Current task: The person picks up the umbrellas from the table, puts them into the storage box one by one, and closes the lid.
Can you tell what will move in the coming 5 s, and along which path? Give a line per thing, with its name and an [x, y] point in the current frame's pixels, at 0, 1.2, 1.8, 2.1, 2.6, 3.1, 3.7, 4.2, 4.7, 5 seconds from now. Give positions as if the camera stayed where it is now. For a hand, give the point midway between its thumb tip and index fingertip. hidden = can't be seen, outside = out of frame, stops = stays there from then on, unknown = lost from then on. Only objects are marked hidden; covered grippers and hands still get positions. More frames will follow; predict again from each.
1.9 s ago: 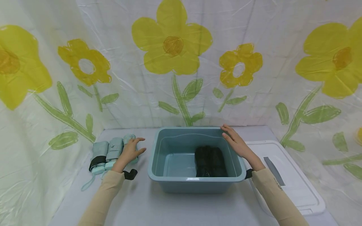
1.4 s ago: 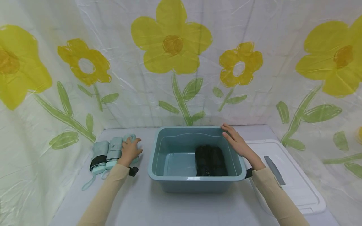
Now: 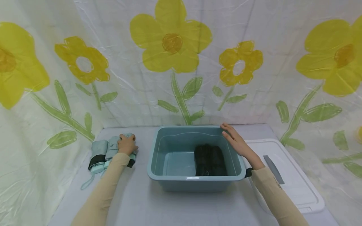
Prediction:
light blue folded umbrella: [128, 148] [131, 147] [137, 140] [137, 139] [138, 135] [143, 131] [156, 133] [163, 137] [173, 140] [180, 141]
left hand: [133, 143] [133, 137] [137, 131] [138, 129] [138, 124] [142, 120] [156, 121] [165, 125] [176, 129] [181, 131]

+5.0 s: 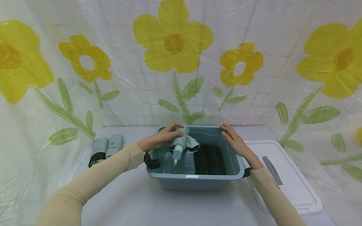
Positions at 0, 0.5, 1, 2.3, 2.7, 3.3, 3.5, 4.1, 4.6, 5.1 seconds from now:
light blue folded umbrella: [180, 140] [185, 146] [186, 150] [189, 161] stops
left hand: [181, 130] [187, 137] [188, 141] [191, 153] [191, 155] [192, 155] [193, 154] [196, 148] [193, 144] [188, 140]

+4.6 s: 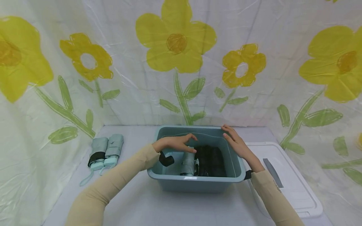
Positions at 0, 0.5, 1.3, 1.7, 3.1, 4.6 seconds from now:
left hand: [194, 145] [189, 141] [172, 132] [160, 128] [135, 143] [118, 149]

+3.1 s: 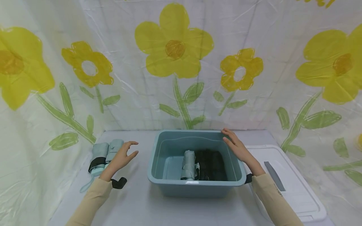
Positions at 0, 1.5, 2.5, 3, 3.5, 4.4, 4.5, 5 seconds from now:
light blue folded umbrella: [114, 153] [114, 153] [117, 153] [117, 152] [118, 149] [124, 144] [125, 144] [127, 141]
left hand: [135, 148] [118, 153] [120, 154] [121, 151] [121, 147] [125, 137] [125, 137] [127, 132]

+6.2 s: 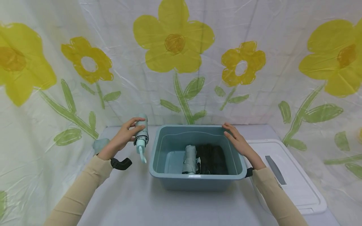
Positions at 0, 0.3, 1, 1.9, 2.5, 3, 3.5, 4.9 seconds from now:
light blue folded umbrella: [141, 132] [146, 132] [157, 135] [167, 139] [173, 143] [177, 148] [179, 154] [179, 160]
left hand: [141, 123] [146, 123] [158, 125] [168, 129] [176, 134] [180, 140] [184, 145] [183, 156]

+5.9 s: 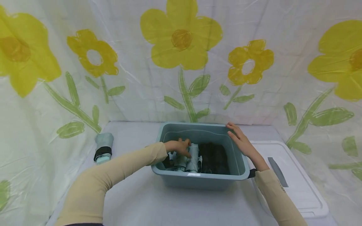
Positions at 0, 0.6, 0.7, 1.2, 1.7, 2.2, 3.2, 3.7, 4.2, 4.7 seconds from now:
left hand: [189, 151] [190, 151] [190, 150] [188, 144] [181, 134] [172, 130] [154, 132] [146, 138] [134, 144] [121, 147]

